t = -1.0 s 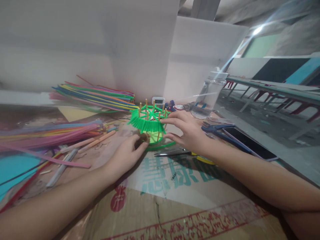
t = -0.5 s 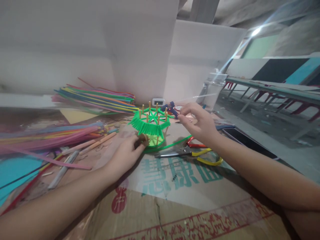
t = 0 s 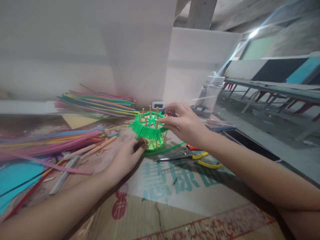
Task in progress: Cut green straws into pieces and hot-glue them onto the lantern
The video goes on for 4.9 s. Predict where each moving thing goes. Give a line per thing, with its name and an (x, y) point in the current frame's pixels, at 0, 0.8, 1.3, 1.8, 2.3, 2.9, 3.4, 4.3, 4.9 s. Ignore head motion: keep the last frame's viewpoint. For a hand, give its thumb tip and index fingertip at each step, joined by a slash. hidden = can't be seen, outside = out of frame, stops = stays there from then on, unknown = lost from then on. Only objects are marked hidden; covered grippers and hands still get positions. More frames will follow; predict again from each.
right hand: (165, 123)/(160, 123) (177, 120)/(172, 120) (164, 131)/(163, 133) (192, 98)/(191, 110) (169, 124)/(169, 119) (170, 131)/(167, 129) (195, 99)/(195, 106) (183, 119)/(183, 120) (172, 149)/(171, 149)

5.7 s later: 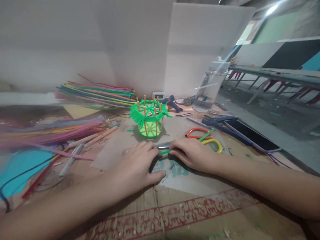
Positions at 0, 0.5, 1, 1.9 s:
left hand: (163, 173)/(159, 161) (136, 135)/(135, 140) (152, 158)/(146, 161) unknown
right hand: (171, 152)/(171, 152) (170, 151)/(168, 152) (170, 151)/(169, 152) (166, 154)/(164, 154)

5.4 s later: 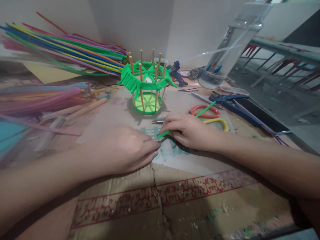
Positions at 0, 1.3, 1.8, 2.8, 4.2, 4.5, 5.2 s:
long green fuzzy straw: (193, 119) (196, 116) (195, 118) (203, 94) (193, 88) (190, 91) (207, 74)
right hand: (167, 131)/(159, 135) (164, 133)/(161, 137) (164, 128)/(162, 128) (178, 127)/(171, 129) (168, 117)/(172, 120) (167, 122)/(170, 123) (165, 124)/(168, 126)

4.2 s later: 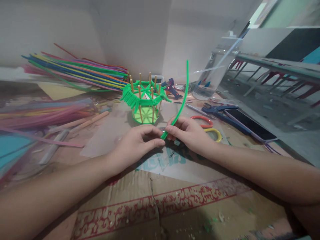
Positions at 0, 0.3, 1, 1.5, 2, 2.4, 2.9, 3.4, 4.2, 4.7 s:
green lantern frame with wooden sticks: (145, 102) (145, 102) (145, 102) (145, 102) (145, 102) (145, 102) (145, 102) (143, 101) (127, 93) (127, 93)
long green fuzzy straw: (183, 103) (181, 105) (194, 92) (191, 91) (191, 97) (194, 94) (173, 99) (180, 90) (162, 82) (166, 86)
left hand: (164, 142)/(164, 141) (164, 143)/(162, 144) (164, 141)/(165, 144) (163, 138)/(163, 144) (162, 133)/(163, 144) (166, 139)/(165, 143) (163, 136)/(159, 143) (160, 133)/(158, 137) (156, 125)/(154, 131) (158, 128)/(156, 133)
right hand: (164, 128)/(168, 130) (163, 133)/(166, 134) (161, 135)/(164, 136) (164, 133)/(163, 138) (163, 131)/(166, 132) (161, 133)/(163, 135) (190, 135)/(182, 128) (163, 122)/(160, 118) (175, 114)/(171, 112) (153, 124)/(158, 129)

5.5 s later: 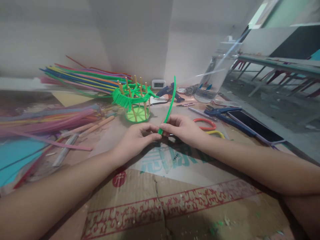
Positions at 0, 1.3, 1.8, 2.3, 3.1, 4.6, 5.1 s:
long green fuzzy straw: (172, 103) (174, 85) (165, 50) (185, 76) (186, 75) (166, 112) (169, 110)
scissors with red and yellow handles: (196, 131) (190, 132) (194, 117) (186, 132) (185, 134) (177, 138) (177, 139)
left hand: (161, 136)/(163, 136) (160, 128)/(157, 135) (144, 108)/(138, 117) (154, 123)/(148, 129) (157, 125)/(154, 131) (149, 127)/(147, 131) (151, 125)/(150, 131)
right hand: (159, 126)/(163, 129) (203, 135)/(186, 128) (192, 128)/(184, 120) (193, 149)/(177, 138) (189, 154)/(178, 139) (185, 143)/(172, 135) (164, 124)/(157, 123)

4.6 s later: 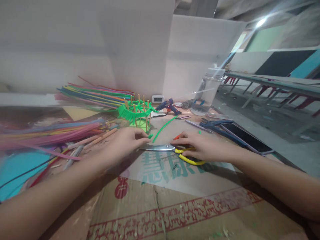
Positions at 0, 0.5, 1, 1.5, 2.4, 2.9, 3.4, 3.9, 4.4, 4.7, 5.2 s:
long green fuzzy straw: (165, 125) (168, 123) (163, 116) (165, 115) (157, 101) (175, 108) (165, 103) (172, 112) (169, 117) (170, 111) (170, 112)
left hand: (150, 139)/(148, 143) (151, 137)/(150, 143) (150, 139)/(148, 143) (153, 137)/(152, 143) (158, 143)/(158, 145) (160, 143)/(161, 148) (158, 145)/(159, 149) (160, 149)/(160, 146) stops
right hand: (182, 154)/(171, 146) (163, 136)/(156, 135) (161, 132)/(162, 134) (161, 132)/(160, 134) (162, 138)/(163, 134) (160, 137)/(164, 139) (158, 142)/(159, 142) (159, 137)/(162, 140) (156, 141)/(161, 144) stops

